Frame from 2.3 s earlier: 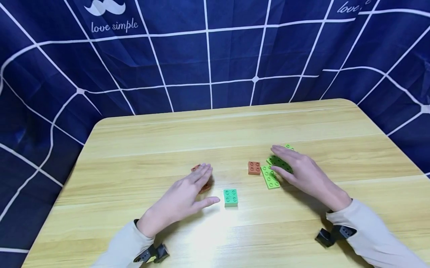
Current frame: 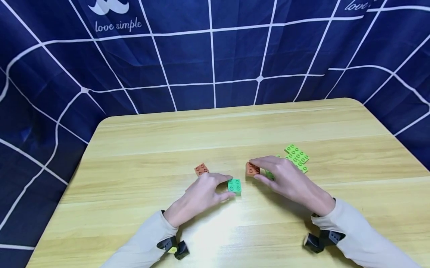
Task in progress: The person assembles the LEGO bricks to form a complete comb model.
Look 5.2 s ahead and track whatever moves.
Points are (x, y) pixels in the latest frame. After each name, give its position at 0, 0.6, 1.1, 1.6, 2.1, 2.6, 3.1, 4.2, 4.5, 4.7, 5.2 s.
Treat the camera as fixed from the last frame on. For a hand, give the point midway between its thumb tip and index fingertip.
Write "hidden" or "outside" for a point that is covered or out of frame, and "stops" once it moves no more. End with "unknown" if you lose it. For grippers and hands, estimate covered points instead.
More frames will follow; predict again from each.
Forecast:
brown square brick: (253, 169) (246, 175) (241, 179) (236, 182) stops
right hand: (260, 170) (252, 177) (247, 181) (243, 184) (241, 185) (244, 184) (243, 185) (243, 186) (248, 185) (260, 180) (278, 178)

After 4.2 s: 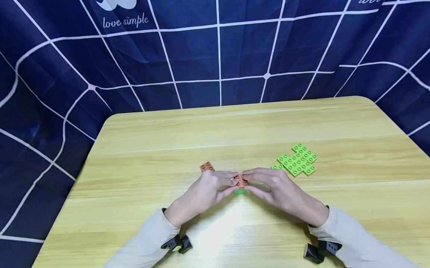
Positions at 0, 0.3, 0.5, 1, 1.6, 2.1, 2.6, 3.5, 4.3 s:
lime green flat plate: (277, 167) (277, 167) (277, 167) (281, 178) (277, 178) (271, 176) (264, 172) (249, 180) (237, 184)
left hand: (246, 189) (244, 189) (244, 189) (244, 190) (244, 188) (243, 188) (245, 186) (242, 177) (242, 177)
right hand: (249, 184) (254, 184) (267, 179) (285, 177) (286, 177) (281, 175) (275, 170) (262, 175) (253, 179)

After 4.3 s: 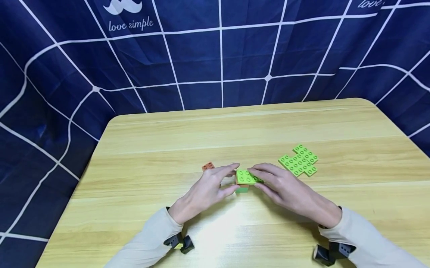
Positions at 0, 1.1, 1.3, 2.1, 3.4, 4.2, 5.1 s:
left hand: (246, 177) (249, 187) (249, 189) (248, 189) (215, 167) (215, 170) (217, 173)

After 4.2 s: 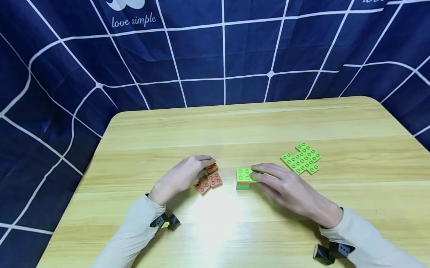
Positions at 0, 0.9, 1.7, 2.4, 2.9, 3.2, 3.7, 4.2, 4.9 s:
brown square brick: (211, 167) (211, 169) (215, 163) (234, 172) (242, 174) stops
left hand: (217, 167) (219, 170) (223, 164) (241, 175) (249, 178) (250, 181) (249, 180) (247, 181) (248, 185)

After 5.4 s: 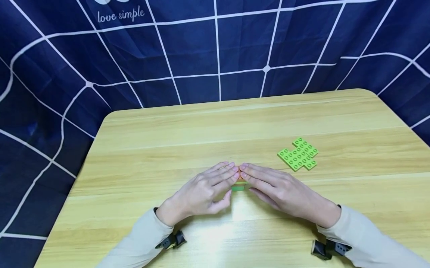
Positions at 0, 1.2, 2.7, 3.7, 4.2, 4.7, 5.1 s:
lime green flat plate: (245, 182) (251, 169) (250, 169) stops
lime green flat plate: (306, 147) (306, 147) (311, 146) (309, 144) (304, 147) (295, 148) (288, 148)
right hand: (254, 186) (294, 154) (321, 149) (320, 145) (315, 147) (307, 150) (299, 150)

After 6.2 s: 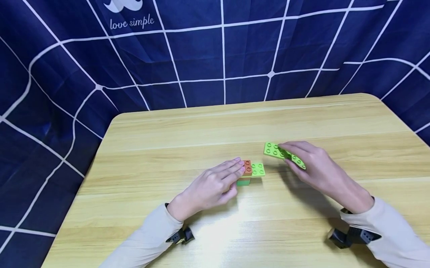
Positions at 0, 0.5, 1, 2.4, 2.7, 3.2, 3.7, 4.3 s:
lime green flat plate: (277, 151) (264, 159) (256, 163) (251, 163) stops
left hand: (248, 179) (248, 177) (245, 171) (247, 176) stops
right hand: (290, 154) (274, 160) (267, 164) (266, 170) (267, 171) stops

